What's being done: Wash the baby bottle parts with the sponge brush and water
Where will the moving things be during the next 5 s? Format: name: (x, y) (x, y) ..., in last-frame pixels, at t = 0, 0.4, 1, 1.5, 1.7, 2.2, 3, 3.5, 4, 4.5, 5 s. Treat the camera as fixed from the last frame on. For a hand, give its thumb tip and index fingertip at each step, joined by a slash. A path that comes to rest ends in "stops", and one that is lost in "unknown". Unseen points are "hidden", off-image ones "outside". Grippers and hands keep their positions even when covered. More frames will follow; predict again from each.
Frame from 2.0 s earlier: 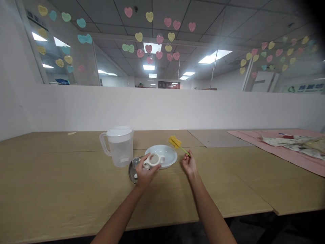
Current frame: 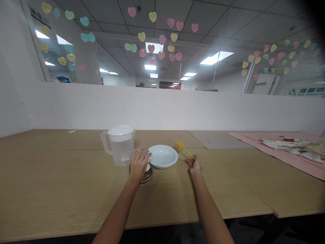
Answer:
baby bottle with white handles: (147, 159) (144, 159) (163, 171) (167, 173) (165, 171) (161, 170) stops
clear bottle straw with white weight: (137, 173) (137, 173) (137, 173) (137, 173) (137, 173) (137, 173) hidden hidden (142, 155) (151, 155) (150, 158)
left hand: (146, 159)/(151, 154) (150, 159)/(147, 153) (167, 177)/(162, 164) (171, 180)/(167, 165) (169, 175)/(164, 164) (167, 173)/(163, 162) (142, 164)/(146, 163) (147, 162)/(145, 166) (142, 157)/(141, 158) (151, 155)/(152, 153) (153, 157)/(155, 155)
right hand: (194, 152)/(193, 156) (189, 157)/(186, 155) (186, 160)/(185, 160) (186, 160)/(185, 160) (187, 156)/(187, 157) (184, 151)/(184, 151) (190, 149)/(189, 151) (187, 150)/(186, 151) (187, 150)/(187, 152) (186, 149)/(185, 151) (184, 149)/(183, 151)

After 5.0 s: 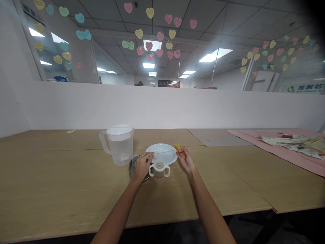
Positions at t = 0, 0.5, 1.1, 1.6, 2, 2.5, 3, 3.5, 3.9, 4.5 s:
thin wire straw brush: (166, 152) (165, 152) (165, 152) (167, 152) (166, 152) (171, 150) (175, 151) (177, 152) (176, 152) (171, 154)
clear bottle straw with white weight: (149, 157) (151, 158) (152, 156) (161, 153) (161, 153) (160, 152) (162, 153) (154, 148) (157, 151) (163, 159)
left hand: (153, 156)/(154, 154) (154, 157)/(155, 156) (155, 155)/(156, 154) (161, 154)/(163, 152) (162, 156)/(164, 153) (159, 155)/(162, 152) (163, 156)/(166, 152) (155, 148)/(157, 145) (157, 151)/(159, 150) (160, 161)/(163, 162)
right hand: (184, 147)/(183, 149) (179, 149)/(177, 150) (176, 150)/(174, 150) (173, 152)/(170, 152) (171, 153)/(169, 152) (182, 148)/(181, 148) (187, 147)/(187, 148) (193, 148)/(192, 149) (189, 148)/(188, 149) (182, 149)/(180, 150)

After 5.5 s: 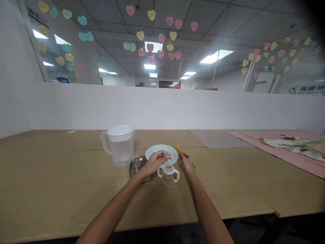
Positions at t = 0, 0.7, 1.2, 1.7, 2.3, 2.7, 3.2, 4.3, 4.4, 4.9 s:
baby bottle with white handles: (168, 174) (169, 173) (162, 170) (162, 173) stops
thin wire straw brush: (173, 155) (164, 156) (164, 156) (164, 156) (164, 156) hidden hidden hidden hidden hidden
clear bottle straw with white weight: (167, 157) (170, 165) hidden hidden hidden hidden hidden hidden hidden hidden
white bottle collar with nipple: (144, 171) (144, 171) (144, 171) (144, 171) (144, 163) (158, 153) (164, 156) (173, 154) (172, 156) (163, 161)
left hand: (169, 157)/(171, 156) (170, 172)/(171, 162) (167, 171)/(164, 163) (145, 160)/(148, 157) (142, 160)/(144, 161) (157, 152)/(157, 151) (164, 153)/(166, 152) (163, 165)/(165, 160) (163, 166)/(165, 162) (161, 167)/(160, 161)

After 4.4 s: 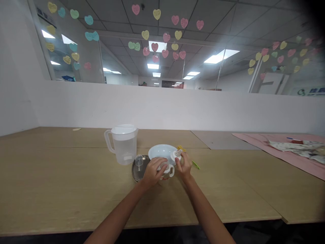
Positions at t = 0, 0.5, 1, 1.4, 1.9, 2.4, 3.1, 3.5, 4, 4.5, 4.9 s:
white bottle collar with nipple: (176, 157) (168, 161) (165, 163) stops
left hand: (166, 166)/(168, 162) (164, 167)/(163, 161) (164, 169)/(160, 157) (167, 173)/(162, 156) (168, 173)/(162, 157) (166, 172)/(164, 160) (167, 173)/(163, 157) (167, 173)/(162, 155) (166, 173)/(162, 157) (157, 167)/(156, 153) (142, 163)/(142, 157)
right hand: (176, 158)/(177, 153) (169, 164)/(169, 159) (168, 165)/(166, 159) (168, 164)/(163, 160) (171, 163)/(169, 157) (167, 166)/(168, 154) (167, 162)/(162, 157) (164, 166)/(163, 158) (162, 167)/(163, 162) stops

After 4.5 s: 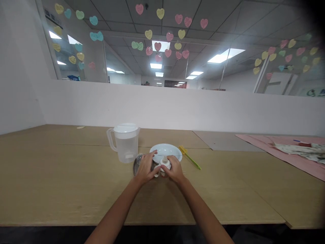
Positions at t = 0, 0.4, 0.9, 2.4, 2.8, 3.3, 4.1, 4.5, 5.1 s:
clear plastic bottle cap: (139, 159) (139, 159) (159, 157) (166, 162) (165, 160) (166, 160) (170, 158) (174, 157) (171, 154)
left hand: (158, 166)/(157, 152) (143, 162)/(143, 156) (157, 160)/(155, 151) (163, 164)/(164, 157) (161, 166)/(160, 153) (166, 172)/(162, 158) (168, 173)/(165, 165) stops
right hand: (162, 166)/(164, 161) (162, 166)/(164, 160) (163, 166)/(169, 150) (163, 165)/(166, 153) (166, 164)/(170, 151) (168, 164)/(169, 154) (169, 163)/(172, 152) (173, 161)/(179, 151) (173, 156)/(173, 148)

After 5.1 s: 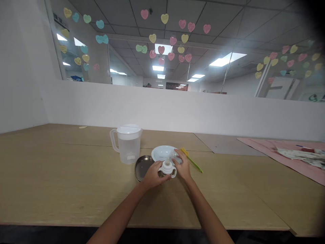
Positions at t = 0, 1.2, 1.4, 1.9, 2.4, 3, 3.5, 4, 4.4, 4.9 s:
clear bottle straw with white weight: hidden hidden hidden hidden hidden hidden hidden (172, 160) (172, 157) (166, 149)
white bottle collar with nipple: (167, 166) (167, 165) (168, 165) (167, 166) (168, 165) (168, 165) (169, 165) (185, 152) (185, 152) (189, 150)
left hand: (170, 176)/(168, 165) (170, 176)/(169, 167) (171, 176)/(170, 166) (170, 177)/(170, 166) (170, 177)/(169, 166) (170, 176)/(170, 166) (170, 176)/(169, 166) (170, 177)/(169, 162) (172, 156)/(173, 152) (166, 149)/(168, 149)
right hand: (175, 159)/(175, 151) (165, 170)/(168, 164) (166, 170)/(167, 164) (170, 165)/(167, 155) (172, 165)/(168, 158) (170, 171)/(167, 159) (171, 171)/(167, 160) (185, 156)/(182, 147) (186, 156)/(181, 147) (190, 150)/(185, 147)

